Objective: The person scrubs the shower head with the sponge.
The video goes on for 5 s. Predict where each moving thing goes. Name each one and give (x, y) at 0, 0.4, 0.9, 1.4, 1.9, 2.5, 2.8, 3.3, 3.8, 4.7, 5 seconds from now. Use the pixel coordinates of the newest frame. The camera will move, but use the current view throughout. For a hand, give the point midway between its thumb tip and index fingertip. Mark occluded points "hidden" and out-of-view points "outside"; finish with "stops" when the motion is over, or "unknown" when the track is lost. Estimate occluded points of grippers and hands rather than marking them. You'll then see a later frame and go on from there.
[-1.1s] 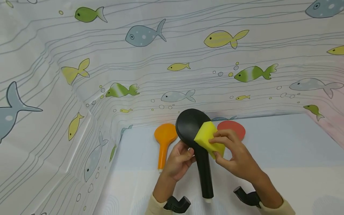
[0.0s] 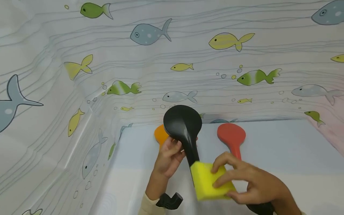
black shower head: (187, 137) hidden hidden (188, 139) hidden hidden hidden (204, 143) (210, 145) stops
yellow sponge: (211, 181) (223, 130) (208, 142) (202, 185) (213, 155) (209, 140) (204, 145) (202, 162) (217, 170) (246, 169) (246, 168)
left hand: (179, 136) (194, 142) (192, 141) (183, 136) (187, 139) (193, 142) (188, 137) (180, 134) (188, 140) (194, 139) (193, 138)
right hand: (217, 188) (222, 138) (208, 154) (207, 200) (217, 168) (210, 151) (205, 157) (202, 174) (219, 178) (245, 172) (246, 172)

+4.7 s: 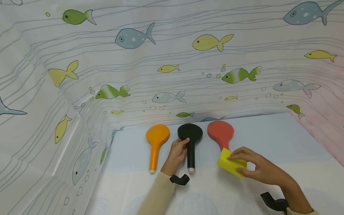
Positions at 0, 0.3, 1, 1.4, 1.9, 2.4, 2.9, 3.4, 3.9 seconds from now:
black shower head: (191, 142) (191, 141) (192, 140) (184, 131) stops
red shower head: (223, 139) (223, 139) (223, 139) (223, 139) (225, 138) (224, 139) (204, 147) (194, 142) (208, 142)
yellow sponge: (232, 163) (232, 162) (249, 155) (260, 151) (261, 151) (251, 149) (204, 140) (200, 138) (225, 123)
left hand: (185, 138) (183, 138) (180, 139) (196, 136) (219, 140) (217, 142) (193, 147) (187, 149) (193, 157)
right hand: (231, 166) (232, 166) (250, 159) (261, 154) (262, 155) (251, 153) (202, 149) (199, 147) (221, 132)

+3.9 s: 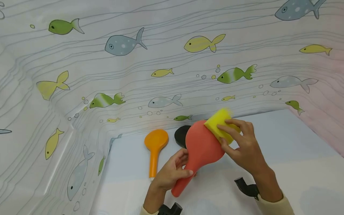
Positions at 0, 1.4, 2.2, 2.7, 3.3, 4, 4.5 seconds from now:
red shower head: (200, 152) (201, 156) (191, 137) (193, 154) (192, 156) (199, 152) (183, 141)
yellow sponge: (221, 126) (216, 129) (187, 151) (206, 134) (196, 142) (229, 127) (211, 131)
left hand: (191, 162) (196, 167) (185, 154) (191, 159) (190, 158) (187, 160) (176, 144)
right hand: (218, 135) (215, 135) (188, 163) (201, 144) (196, 151) (232, 126) (206, 139)

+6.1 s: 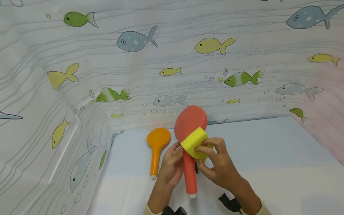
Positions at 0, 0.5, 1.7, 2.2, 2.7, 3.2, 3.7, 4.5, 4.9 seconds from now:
red shower head: (189, 143) (189, 137) (190, 140) (196, 145) (201, 147) (202, 153) (207, 138) (192, 152) (185, 150)
yellow sponge: (196, 144) (195, 151) (204, 142) (224, 134) (232, 133) (230, 132) (191, 148) (216, 133) (194, 141)
left hand: (182, 144) (181, 144) (183, 143) (188, 149) (191, 156) (193, 161) (188, 156) (189, 155) (185, 153)
right hand: (196, 156) (196, 161) (203, 149) (224, 136) (234, 130) (230, 133) (190, 161) (212, 142) (193, 154)

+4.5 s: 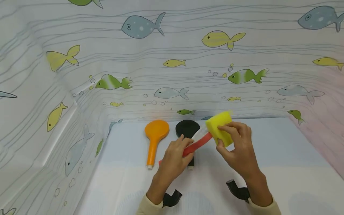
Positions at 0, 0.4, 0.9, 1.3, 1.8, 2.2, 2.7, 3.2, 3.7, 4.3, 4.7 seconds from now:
red shower head: (195, 145) (187, 144) (191, 126) (186, 127) (183, 128) (194, 136) (207, 146) (201, 142) (203, 144) (212, 151) (206, 145)
yellow sponge: (221, 128) (199, 135) (197, 137) (191, 143) (192, 166) (226, 137) (230, 122) (214, 132) (219, 129) (228, 126) (206, 139)
left hand: (191, 148) (186, 147) (182, 142) (182, 145) (177, 138) (188, 143) (200, 152) (195, 147) (197, 148) (205, 154) (200, 150)
right hand: (217, 136) (197, 147) (195, 151) (191, 155) (195, 173) (226, 146) (225, 131) (212, 143) (219, 138) (226, 135) (205, 150)

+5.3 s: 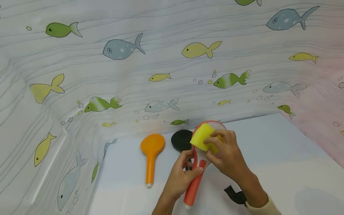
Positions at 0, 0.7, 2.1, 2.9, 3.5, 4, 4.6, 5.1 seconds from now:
red shower head: (202, 158) (205, 158) (202, 159) (198, 157) (197, 154) (180, 141) (171, 143) (179, 149)
yellow sponge: (205, 138) (219, 129) (215, 130) (204, 139) (227, 131) (204, 142) (197, 186) (198, 141)
left hand: (196, 160) (199, 161) (197, 161) (196, 160) (186, 156) (173, 149) (161, 146) (166, 145)
right hand: (205, 147) (216, 138) (214, 140) (205, 149) (227, 134) (204, 149) (199, 188) (198, 150)

